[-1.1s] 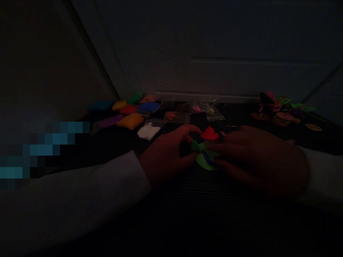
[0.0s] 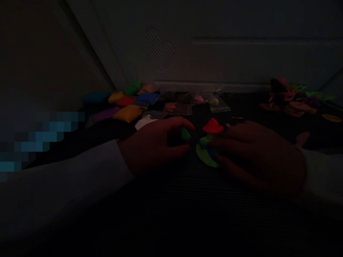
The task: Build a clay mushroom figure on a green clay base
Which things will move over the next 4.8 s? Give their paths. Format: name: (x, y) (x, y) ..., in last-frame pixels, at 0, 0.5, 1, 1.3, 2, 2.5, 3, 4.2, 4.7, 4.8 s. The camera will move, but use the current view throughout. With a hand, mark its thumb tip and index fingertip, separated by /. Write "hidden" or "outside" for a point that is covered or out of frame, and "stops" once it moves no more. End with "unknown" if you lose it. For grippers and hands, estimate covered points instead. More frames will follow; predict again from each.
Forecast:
small dark green clay piece: (185, 134) (202, 142) (204, 141) (203, 141) stops
left hand: (189, 147)/(196, 132) (202, 150)/(199, 138) (203, 150)/(199, 144) (205, 151)/(198, 143) (203, 146)/(200, 141) (202, 149)/(200, 141) (201, 148)/(200, 141) (201, 149)/(198, 144) stops
right hand: (222, 159)/(214, 151) (222, 160)/(211, 149) (221, 160)/(211, 150) (221, 160)/(208, 148) (222, 161)/(213, 151) (220, 160)/(206, 150) (221, 161)/(210, 152) (220, 159)/(206, 148) stops

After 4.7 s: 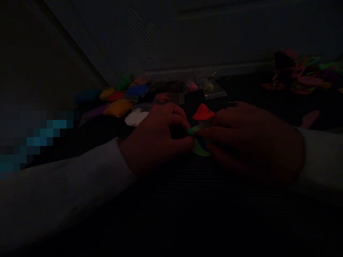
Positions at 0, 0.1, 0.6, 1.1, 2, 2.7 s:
left hand: (191, 139)/(188, 135) (192, 139)/(189, 135) (190, 135)/(187, 134) (190, 139)/(187, 133) (190, 136)/(187, 130) (189, 133)/(193, 126)

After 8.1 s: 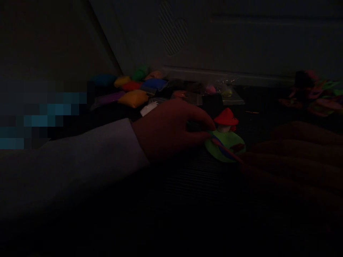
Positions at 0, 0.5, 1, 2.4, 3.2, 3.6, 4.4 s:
pink clay sculpting tool: (241, 161) hidden hidden (248, 162) stops
left hand: (212, 136)/(215, 132) (210, 137)/(215, 131) (198, 115)/(198, 112) (204, 127)/(197, 123) (209, 135)/(203, 128) (208, 135)/(202, 129) (205, 123)/(197, 120)

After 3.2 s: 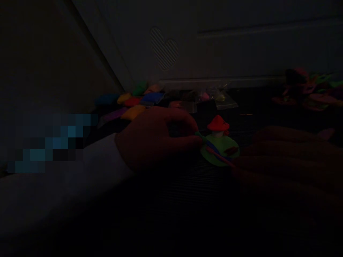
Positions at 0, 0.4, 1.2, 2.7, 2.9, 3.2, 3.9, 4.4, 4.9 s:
pink clay sculpting tool: (233, 166) (234, 166) (233, 168) hidden hidden (270, 116) (232, 119) stops
left hand: (202, 142)/(197, 136) (201, 142)/(197, 136) (198, 131)/(191, 128) (198, 134)/(194, 131) (195, 135)/(192, 134) (191, 132)/(189, 128) (204, 147)/(198, 141) (205, 147)/(198, 141) (205, 144)/(201, 139)

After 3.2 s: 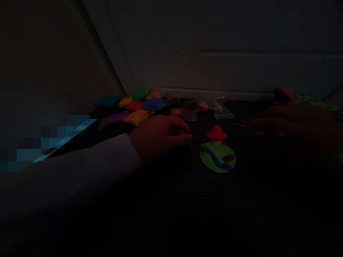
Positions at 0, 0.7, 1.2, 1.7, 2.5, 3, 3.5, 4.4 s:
pink clay sculpting tool: (263, 128) (230, 128) stops
left hand: (192, 139)/(190, 135) (203, 154)/(198, 147) (204, 153)/(198, 147) (205, 151)/(201, 145) (205, 152)/(201, 145) (205, 150)/(201, 144) (201, 151)/(200, 141) (202, 150)/(206, 139)
right hand: (260, 137)/(249, 131) (228, 170)/(218, 151) (225, 169)/(215, 151) (225, 169)/(215, 151) (225, 168)/(214, 152) (226, 167)/(216, 152) (226, 168)/(215, 152) (233, 162)/(222, 148)

